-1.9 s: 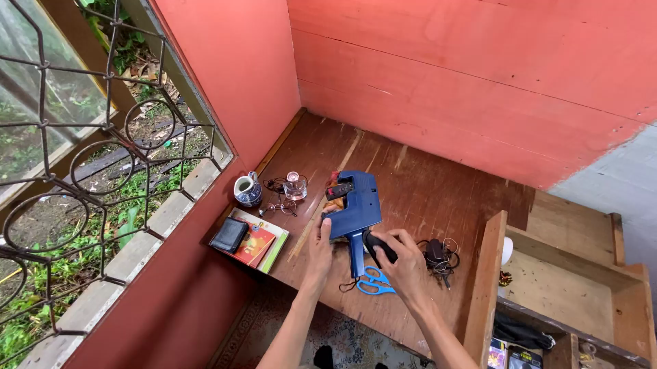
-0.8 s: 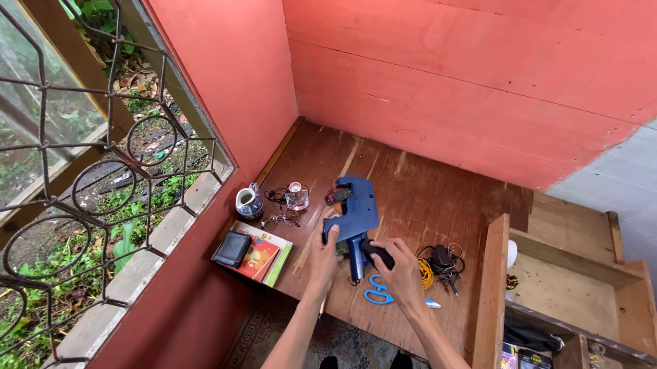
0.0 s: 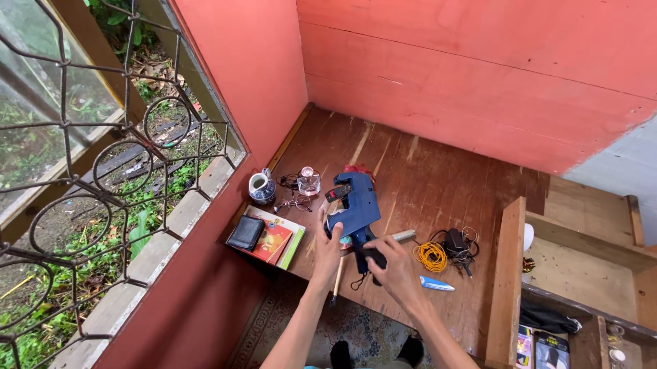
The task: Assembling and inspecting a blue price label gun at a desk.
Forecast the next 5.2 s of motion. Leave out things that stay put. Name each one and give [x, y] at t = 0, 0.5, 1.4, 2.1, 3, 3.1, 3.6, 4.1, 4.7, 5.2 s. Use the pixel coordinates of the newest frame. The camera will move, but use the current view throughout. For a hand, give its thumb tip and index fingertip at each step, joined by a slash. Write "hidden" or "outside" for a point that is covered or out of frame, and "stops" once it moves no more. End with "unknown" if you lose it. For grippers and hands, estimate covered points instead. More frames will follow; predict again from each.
blue price label gun: [356, 213] [355, 213] [362, 218] [356, 225] [354, 227] [362, 225] [364, 235] [372, 232] [382, 234] [365, 229]
black cloth: [374, 257] [369, 233] [390, 232] [378, 237] [380, 241] [385, 238] [384, 219] [400, 222] [423, 244] [402, 227]
left hand: [339, 223]/[324, 203] [338, 225]/[341, 216] [347, 224]/[333, 203] [343, 224]/[362, 223] [338, 223]/[358, 224] [354, 246]/[359, 218] [365, 265]/[363, 238] [353, 261]/[366, 215] [351, 261]/[348, 226] [348, 239]/[342, 223]
right hand: [369, 259]/[368, 246] [363, 232]/[363, 219] [387, 218]/[391, 212] [373, 231]/[373, 220] [374, 232]/[371, 217] [379, 231]/[377, 218] [380, 218]/[388, 200] [380, 225]/[390, 198] [415, 219]/[413, 211] [411, 229]/[420, 213]

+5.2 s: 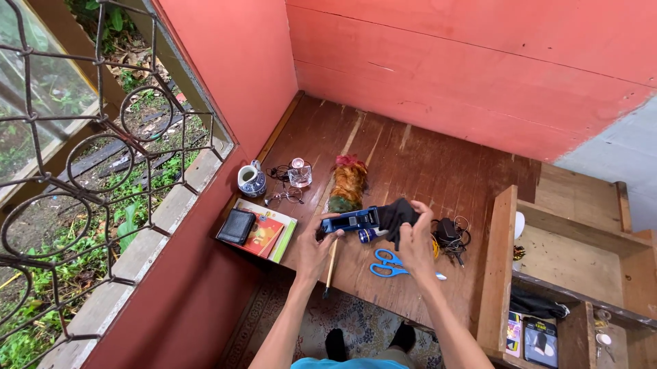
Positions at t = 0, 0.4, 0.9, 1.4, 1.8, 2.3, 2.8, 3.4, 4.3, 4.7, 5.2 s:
blue price label gun: [359, 221] [343, 226] [341, 225] [345, 226] [357, 225] [349, 220] [354, 231] [352, 232] [354, 238] [353, 235] [370, 241]
black cloth: [397, 218] [370, 229] [365, 228] [369, 229] [387, 224] [382, 241] [383, 253] [369, 246] [368, 255] [369, 254] [398, 242]
left hand: [342, 232]/[336, 216] [349, 233]/[342, 215] [353, 232]/[346, 214] [355, 235]/[349, 216] [355, 235]/[351, 214] [354, 248]/[363, 225] [357, 252]/[363, 233] [359, 241]/[351, 221] [362, 246]/[355, 227] [360, 242]/[351, 227] [372, 249]/[370, 229]
right hand: [406, 221]/[416, 204] [370, 228]/[372, 211] [372, 227]/[374, 209] [373, 228]/[379, 210] [390, 218]/[393, 204] [377, 232]/[379, 225] [373, 246]/[374, 235] [371, 252]/[369, 231] [372, 253]/[369, 235] [381, 255]/[380, 242] [391, 230]/[393, 231]

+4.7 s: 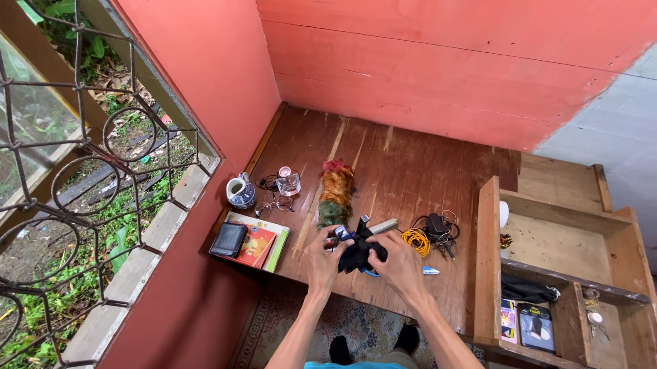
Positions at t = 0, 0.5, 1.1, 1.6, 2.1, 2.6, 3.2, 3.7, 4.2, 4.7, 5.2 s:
blue price label gun: [344, 236] [360, 240] [388, 233] [427, 264] [429, 255] [432, 258] [444, 261] [438, 267] [429, 271] [431, 267] [437, 270]
black cloth: [360, 253] [387, 239] [426, 215] [462, 227] [468, 204] [460, 222] [475, 228] [465, 227] [452, 229] [439, 255] [443, 264]
left hand: [351, 241]/[341, 227] [363, 248]/[359, 228] [367, 218]/[388, 220] [433, 273]/[438, 234] [438, 236]/[408, 214] [415, 222]/[402, 221] [448, 242]/[422, 230] [437, 253]/[411, 242] [414, 242]/[397, 244] [424, 239]/[405, 241] [432, 246]/[413, 246]
right hand: [372, 253]/[371, 240] [380, 228]/[382, 229] [415, 213]/[417, 206] [450, 231]/[445, 225] [475, 198]/[471, 188] [451, 228]/[454, 218] [469, 213]/[462, 208] [462, 208]/[460, 207] [453, 218]/[453, 210] [437, 245]/[442, 245] [441, 247]/[433, 245]

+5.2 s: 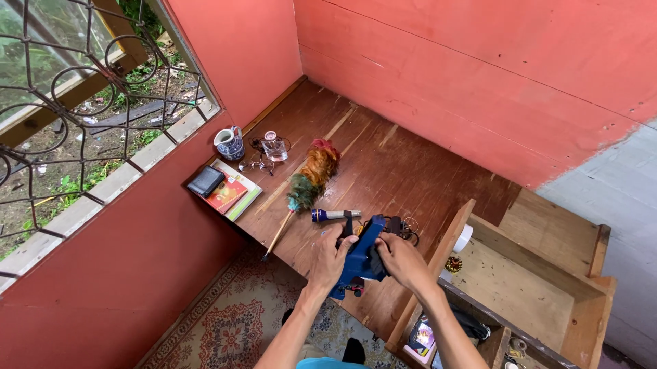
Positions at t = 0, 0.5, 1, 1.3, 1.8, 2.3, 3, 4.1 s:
blue price label gun: [358, 260] [355, 258] [346, 259] [344, 261] [358, 238] [354, 237] [356, 240] [300, 216]
black cloth: [377, 261] [374, 256] [367, 252] [374, 242] [388, 226] [375, 231] [376, 230] [274, 234]
left hand: [357, 235]/[347, 233] [354, 230]/[342, 233] [340, 224]/[335, 229] [332, 221]/[336, 228] [349, 232]/[346, 219] [338, 227]/[340, 218] [343, 227]/[346, 216] [272, 204]/[287, 200]
right hand: [379, 243]/[377, 241] [375, 241]/[378, 229] [362, 256]/[366, 233] [361, 244]/[365, 231] [382, 226]/[396, 209] [372, 245]/[371, 222] [370, 242]/[370, 223] [277, 243]/[265, 231]

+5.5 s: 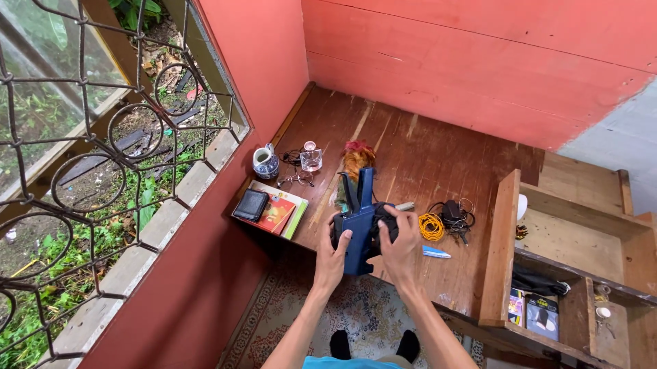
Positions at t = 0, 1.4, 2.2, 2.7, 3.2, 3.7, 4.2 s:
blue price label gun: [357, 229] [373, 234] [370, 237] [367, 234] [391, 224] [408, 222] [438, 250]
black cloth: [386, 222] [400, 232] [407, 238] [396, 227] [428, 217] [461, 222] [489, 228]
left hand: [349, 231]/[338, 214] [369, 245]/[357, 215] [357, 261]/[358, 227] [361, 241]/[353, 222] [380, 230]/[372, 213] [391, 220]/[391, 213] [424, 244]/[428, 239]
right hand: [381, 222]/[388, 207] [396, 232]/[401, 212] [407, 227]/[401, 217] [385, 230]/[382, 211] [426, 211]/[428, 193] [454, 211]/[454, 201] [483, 213]/[471, 208]

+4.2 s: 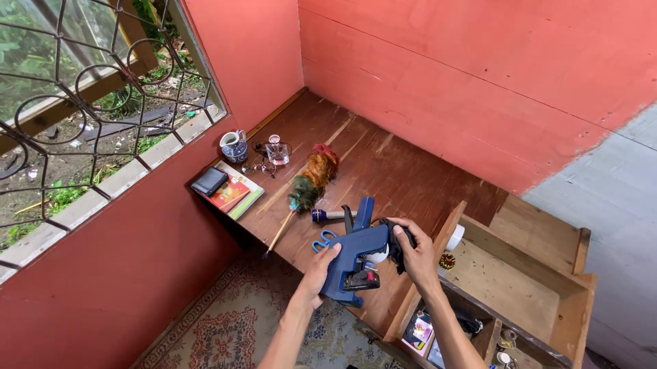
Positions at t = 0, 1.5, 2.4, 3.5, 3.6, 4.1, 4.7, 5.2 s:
blue price label gun: [352, 256] [358, 252] [337, 223] [301, 191] [301, 194] [306, 198] [292, 199] [297, 204]
black cloth: [399, 244] [394, 253] [346, 245] [295, 219] [312, 214] [293, 213] [293, 215] [307, 216]
left hand: [337, 246]/[348, 245] [339, 257]/[328, 242] [316, 229]/[308, 213] [275, 190]/[277, 179] [278, 194]/[277, 180] [287, 205]/[284, 186] [290, 219]/[288, 187] [293, 226]/[293, 189]
right hand: [395, 228]/[389, 222] [391, 249]/[396, 237] [342, 245]/[346, 234] [294, 221]/[294, 206] [309, 214]/[313, 201] [289, 212]/[291, 199] [289, 206]/[291, 193] [298, 212]/[299, 199]

